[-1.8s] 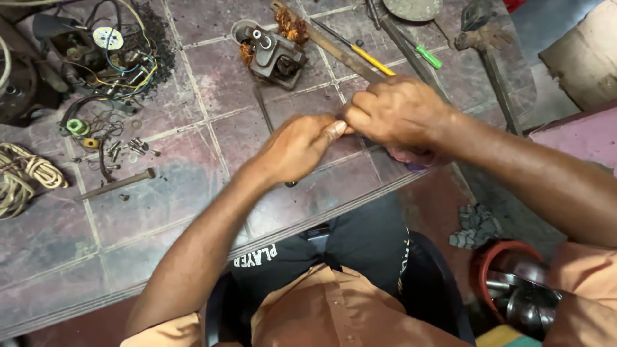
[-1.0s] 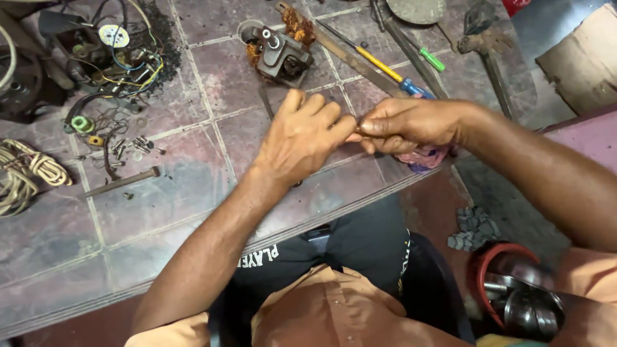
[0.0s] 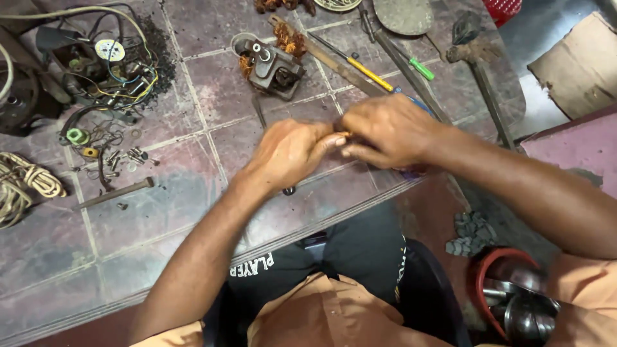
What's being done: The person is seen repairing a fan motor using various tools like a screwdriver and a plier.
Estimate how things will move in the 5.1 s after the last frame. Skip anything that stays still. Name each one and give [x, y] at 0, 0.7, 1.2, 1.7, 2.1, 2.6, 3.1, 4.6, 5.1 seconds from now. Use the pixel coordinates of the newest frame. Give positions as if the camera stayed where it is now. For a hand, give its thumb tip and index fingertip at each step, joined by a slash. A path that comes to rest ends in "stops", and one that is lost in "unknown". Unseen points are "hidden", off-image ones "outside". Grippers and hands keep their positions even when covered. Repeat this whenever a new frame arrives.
twisted copper wire bundle: [344, 133] [342, 133] [347, 140] [340, 135] [340, 144] [349, 132] [344, 137] [343, 116] [340, 111]
left hand: [342, 142]/[338, 142] [340, 141]/[325, 133] [339, 148]/[331, 161] [346, 140]/[327, 137] [341, 153]/[331, 146] [337, 140]/[326, 134] [338, 141]/[328, 136] [340, 128]/[326, 130] [337, 124]/[314, 116]
right hand: [346, 153]/[352, 129] [352, 139]/[359, 149] [354, 146]/[359, 126] [348, 143]/[352, 163] [364, 147]/[367, 137] [348, 148]/[343, 124] [351, 147]/[358, 147] [351, 124]/[367, 116] [349, 117]/[348, 112]

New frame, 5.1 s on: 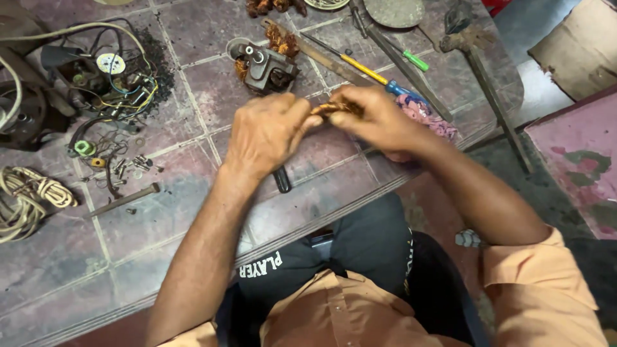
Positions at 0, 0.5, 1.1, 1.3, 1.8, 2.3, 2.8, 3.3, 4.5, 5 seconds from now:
twisted copper wire bundle: [326, 109] [334, 110] [340, 89] [339, 94] [331, 120] [320, 102] [324, 112] [324, 108] [329, 174] [330, 135]
left hand: [322, 122]/[299, 115] [316, 120]/[307, 99] [321, 118]/[308, 133] [321, 117]/[315, 142] [342, 133]/[331, 159] [326, 117]/[327, 102] [334, 120]/[330, 99] [328, 116]/[334, 108] [336, 157]/[342, 166] [326, 121]/[332, 138]
right hand: [335, 114]/[335, 109] [380, 101]/[384, 128] [362, 86]/[364, 94] [364, 94]/[363, 83] [343, 125]/[339, 106] [328, 108]/[323, 91] [352, 99]/[336, 109] [339, 126]/[335, 134] [344, 151]/[324, 141] [354, 127]/[346, 127]

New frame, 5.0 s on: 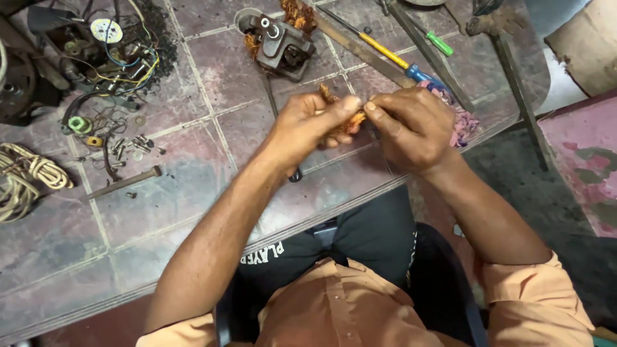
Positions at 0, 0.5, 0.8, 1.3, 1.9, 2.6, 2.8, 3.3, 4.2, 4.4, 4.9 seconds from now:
twisted copper wire bundle: [349, 116] [346, 126] [343, 130] [337, 123] [330, 116] [345, 142] [342, 137] [323, 114] [343, 133] [325, 106] [331, 111]
left hand: [346, 100]/[349, 119] [351, 117]/[344, 133] [354, 108]/[342, 128] [364, 128]/[342, 130] [332, 88]/[328, 119] [343, 103]/[319, 123] [339, 96]/[319, 117] [312, 76]/[318, 109] [333, 101]/[316, 116] [312, 71]/[310, 94] [317, 77]/[311, 103]
right hand: [376, 108]/[369, 107] [348, 149]/[360, 117] [356, 136]/[362, 136] [358, 117]/[349, 143] [322, 132]/[345, 108] [354, 124]/[345, 145] [351, 110]/[347, 145] [329, 122]/[329, 94] [340, 102]/[348, 134] [333, 96]/[336, 105] [319, 122]/[340, 110]

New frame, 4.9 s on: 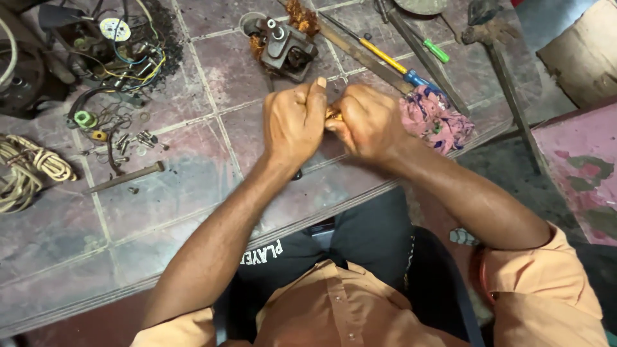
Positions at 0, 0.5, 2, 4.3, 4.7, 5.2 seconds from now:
twisted copper wire bundle: [333, 116] [334, 130] [327, 112] hidden hidden hidden
left hand: [320, 83]/[313, 108] [329, 91]/[314, 110] [322, 79]/[314, 112] [360, 120]/[351, 100] [361, 118]/[352, 92] [220, 31]/[207, 49]
right hand: [321, 126]/[342, 115] [334, 98]/[328, 122] [319, 123]/[342, 114] unknown

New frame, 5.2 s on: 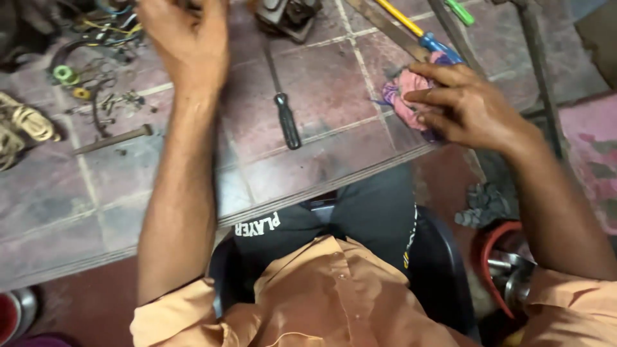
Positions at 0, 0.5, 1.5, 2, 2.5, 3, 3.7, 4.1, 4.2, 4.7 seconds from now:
thin copper wire strand: hidden hidden [315, 33] [351, 75] [372, 80] [375, 86] [361, 87] [362, 81] [364, 81] [371, 92]
left hand: outside/[199, 4] outside [267, 38]/[255, 39] [305, 71]/[296, 67] [356, 84]/[358, 78] [359, 86]/[358, 62] [357, 83]/[352, 83] [357, 76]/[355, 75] [359, 76]/[359, 73] [365, 92]/[372, 80]
right hand: [426, 113]/[413, 91] [418, 73]/[421, 43] [356, 26]/[359, 27] [383, 71]/[381, 73] [405, 84]/[398, 81] [392, 85]/[383, 86] [391, 104]/[418, 71] [358, 92]/[361, 89] [360, 91]/[358, 92] [372, 100]/[365, 115]

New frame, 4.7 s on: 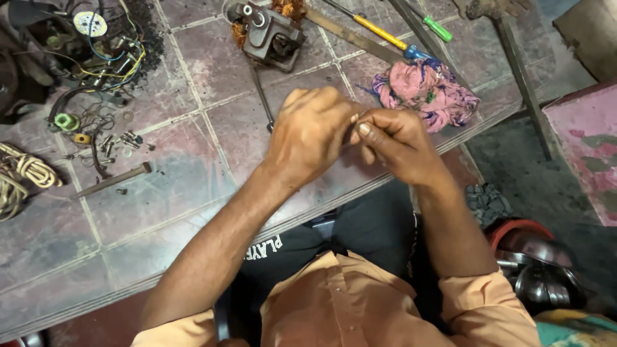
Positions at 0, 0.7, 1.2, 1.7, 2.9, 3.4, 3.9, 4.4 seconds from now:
left hand: [353, 122]/[358, 110] [360, 121]/[369, 117] [346, 120]/[343, 119] [345, 124]/[353, 115] [352, 115]/[350, 119] [361, 130]/[353, 127] [354, 114]/[352, 128] [356, 122]/[359, 132]
right hand: [361, 127]/[356, 141] [372, 112]/[362, 120] [364, 117]/[355, 121] [369, 110]/[364, 116] [378, 111]/[365, 121] [369, 123]/[369, 114] [365, 125]/[370, 124] [355, 127]/[367, 116]

